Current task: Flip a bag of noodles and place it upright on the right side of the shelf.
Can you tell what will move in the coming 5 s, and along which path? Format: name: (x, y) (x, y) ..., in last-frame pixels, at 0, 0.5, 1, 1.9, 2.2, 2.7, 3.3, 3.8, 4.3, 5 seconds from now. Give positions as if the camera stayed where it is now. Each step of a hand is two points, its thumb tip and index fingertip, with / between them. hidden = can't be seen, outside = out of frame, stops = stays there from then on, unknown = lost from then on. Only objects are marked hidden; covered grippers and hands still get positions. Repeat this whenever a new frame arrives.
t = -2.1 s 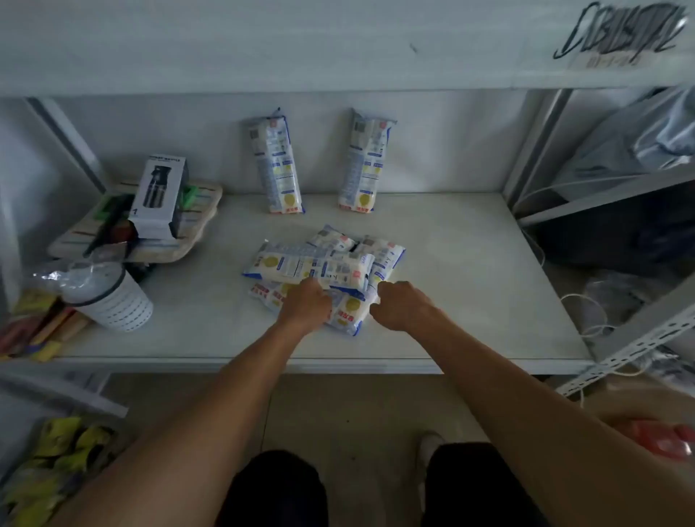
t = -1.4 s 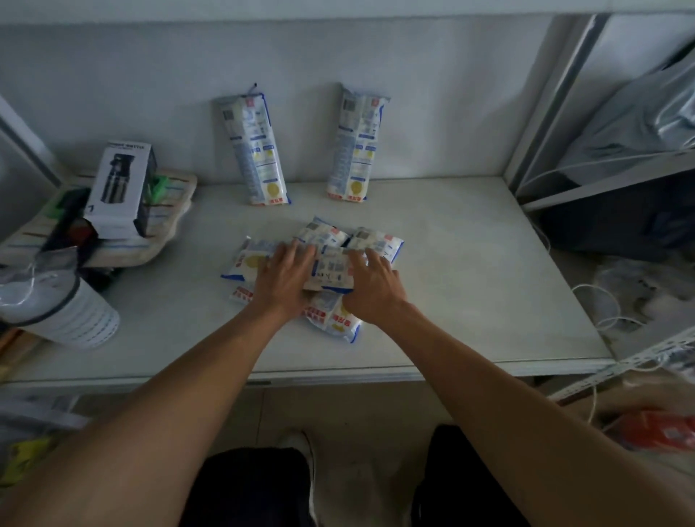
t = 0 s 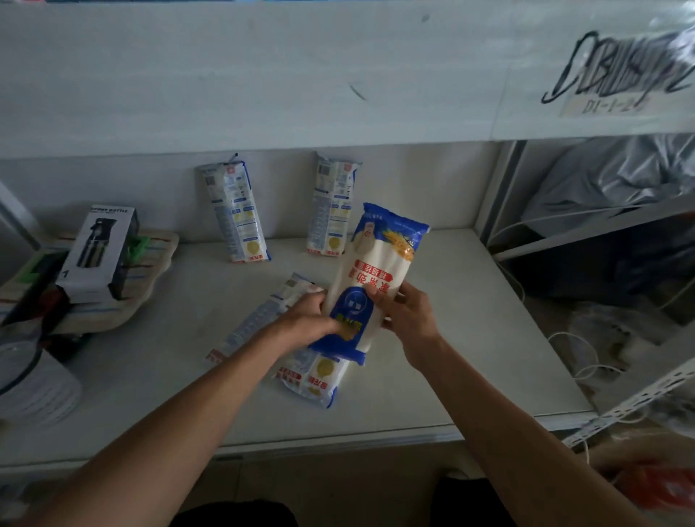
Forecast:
blue and white noodle bag: (370, 283) (381, 270) (379, 290) (392, 249) (402, 242) (394, 229) (391, 217) (397, 217) (392, 217) (402, 209)
left hand: (360, 328)/(353, 307) (348, 256)/(329, 235) (385, 250)/(367, 233) (382, 288)/(384, 279) (376, 280)/(388, 269) (380, 266)/(378, 255) (399, 236)/(390, 227) (396, 236)/(386, 201) (383, 241)/(390, 247) (396, 250)/(390, 233)
right hand: (369, 287)/(370, 284) (377, 292)/(374, 330) (371, 321)/(384, 300) (393, 284)/(399, 280) (413, 259)/(402, 267) (392, 265)/(400, 252) (394, 244)/(390, 237) (392, 245)/(382, 239) (382, 254)/(375, 250) (394, 253)/(401, 231)

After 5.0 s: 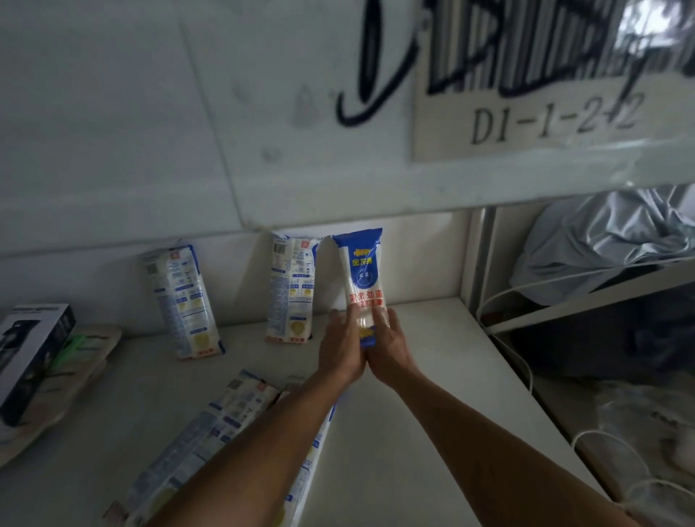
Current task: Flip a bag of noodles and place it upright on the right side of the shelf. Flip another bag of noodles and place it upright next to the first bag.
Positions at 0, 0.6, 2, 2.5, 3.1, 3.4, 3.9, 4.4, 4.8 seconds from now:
blue and white noodle bag: (311, 456) (311, 456) (282, 463) (277, 472) (284, 447) (287, 457) (367, 410) (423, 350) (417, 314)
left hand: (366, 332)/(358, 312) (361, 357)/(356, 338) (248, 508)/(247, 472) (239, 492)/(240, 498) (250, 491)/(245, 446) (297, 509)/(284, 463) (376, 487)/(359, 449) (434, 404)/(413, 380) (409, 362)/(404, 334)
right hand: (363, 336)/(371, 308) (372, 349)/(376, 336) (291, 521)/(289, 489) (326, 515)/(303, 446) (283, 463)/(295, 446) (291, 476)/(299, 450) (368, 421)/(379, 404) (445, 400)/(447, 381) (436, 360)/(438, 340)

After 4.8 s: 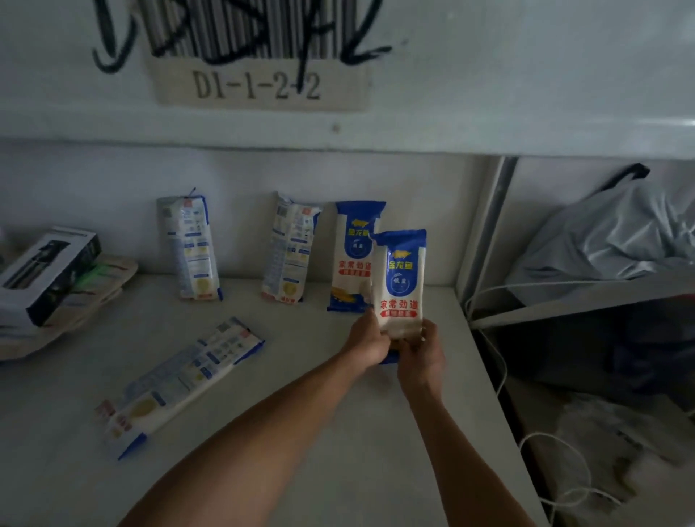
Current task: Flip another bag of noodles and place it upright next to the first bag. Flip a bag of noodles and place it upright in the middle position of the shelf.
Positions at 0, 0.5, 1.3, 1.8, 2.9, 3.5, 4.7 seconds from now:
blue and white noodle bag: (399, 294) (422, 263) (413, 263) stops
blue and white noodle bag: (180, 386) (180, 386) (180, 386) (192, 370) (216, 373) (231, 358) (240, 283)
left hand: (381, 338)/(384, 312) (411, 303)/(392, 266) (340, 367)/(342, 333) (169, 419)/(157, 382) (185, 413)/(195, 398) (193, 353)/(185, 330) (213, 321)/(216, 294)
right hand: (407, 340)/(414, 322) (416, 312)/(424, 295) (367, 367)/(376, 337) (205, 434)/(213, 400) (212, 407)/(237, 391) (259, 403)/(279, 351) (235, 318)/(242, 311)

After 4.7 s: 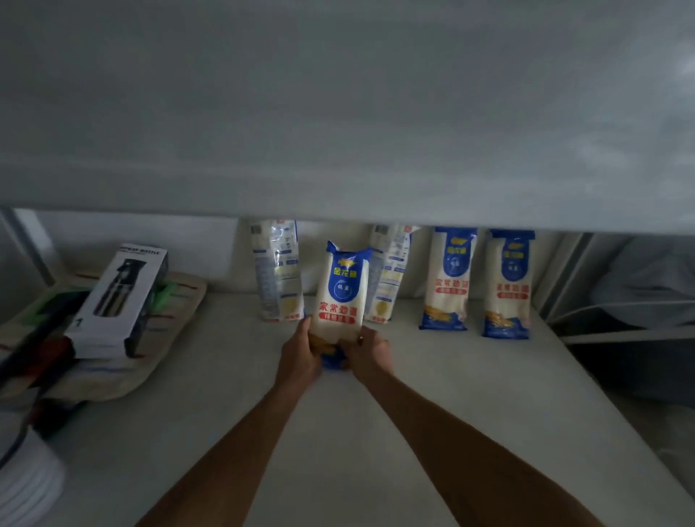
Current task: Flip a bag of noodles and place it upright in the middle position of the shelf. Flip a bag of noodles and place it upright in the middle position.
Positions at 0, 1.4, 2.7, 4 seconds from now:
blue and white noodle bag: (342, 303) (334, 275) (336, 270) (336, 270)
blue and white noodle bag: (388, 272) (384, 269) (386, 294) (388, 350)
left hand: (319, 345)/(315, 316) (345, 362)/(347, 324) (332, 281)/(366, 311) (381, 402)/(370, 360)
right hand: (347, 342)/(347, 334) (386, 267)/(394, 264) (388, 314)/(393, 312) (396, 384)/(407, 363)

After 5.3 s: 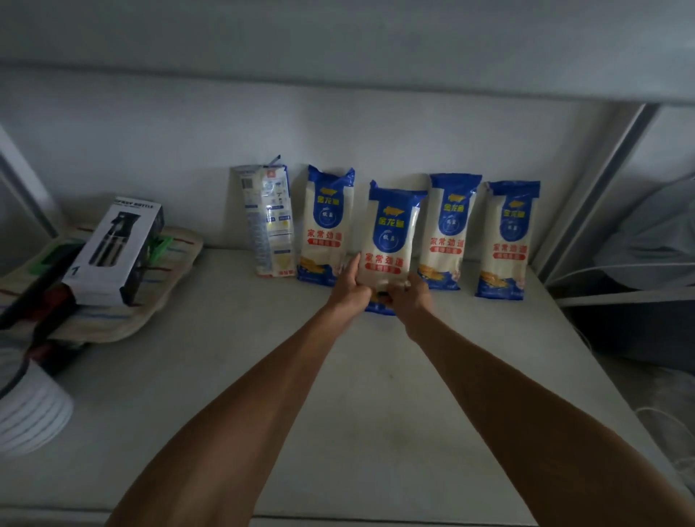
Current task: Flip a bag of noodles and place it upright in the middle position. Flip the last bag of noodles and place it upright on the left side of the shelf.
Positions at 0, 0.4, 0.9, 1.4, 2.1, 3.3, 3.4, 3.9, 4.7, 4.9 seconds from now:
blue and white noodle bag: (389, 246) (390, 235) (387, 226) stops
blue and white noodle bag: (267, 219) (267, 219) (267, 219) (267, 219) (267, 219) (267, 219) (267, 219) (267, 219) (263, 228) (262, 249)
left hand: (370, 292)/(361, 252) (380, 304)/(381, 268) (378, 311)/(368, 266) (380, 298)/(382, 285) (381, 309)/(369, 270) (315, 297)/(309, 271) (319, 303)/(318, 272) (281, 213)/(274, 208) (227, 216)/(251, 231) (234, 235)/(251, 254)
right hand: (395, 286)/(392, 278) (387, 272)/(389, 268) (387, 262)/(389, 242) (386, 280)/(379, 270) (409, 293)/(404, 280) (324, 292)/(325, 277) (328, 288)/(330, 273) (335, 279)/(341, 265) (309, 280)/(309, 281) (307, 263)/(287, 285)

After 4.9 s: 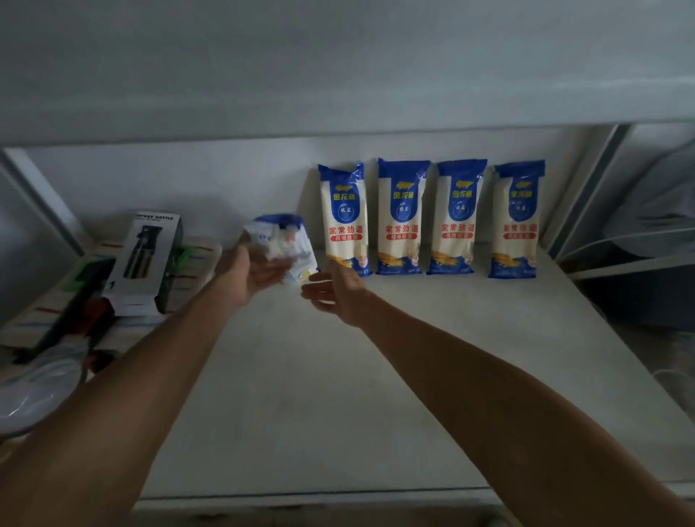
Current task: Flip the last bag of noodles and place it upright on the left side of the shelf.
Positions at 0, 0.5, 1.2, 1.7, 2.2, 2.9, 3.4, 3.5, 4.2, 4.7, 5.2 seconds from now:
blue and white noodle bag: (283, 249) (293, 295) (286, 288) (285, 255) (281, 244) (290, 247) (278, 233) (272, 232) (274, 230) stops
left hand: (255, 238)/(273, 254) (294, 316)/(296, 305) (285, 334)/(282, 306) (270, 307)/(272, 299) (287, 270)/(287, 259) (278, 311)/(274, 273) (290, 304)/(280, 267) (292, 299)/(282, 263) (282, 295)/(281, 252) (292, 281)/(287, 272) (280, 274)/(284, 274)
right hand: (327, 259)/(310, 281) (300, 315)/(303, 311) (293, 328)/(304, 305) (301, 294)/(304, 295) (287, 283)/(288, 282) (294, 284)/(300, 282) (303, 271)/(304, 277) (295, 270)/(294, 273) (293, 278)/(297, 274) (290, 277)/(292, 278) (301, 282)/(313, 278)

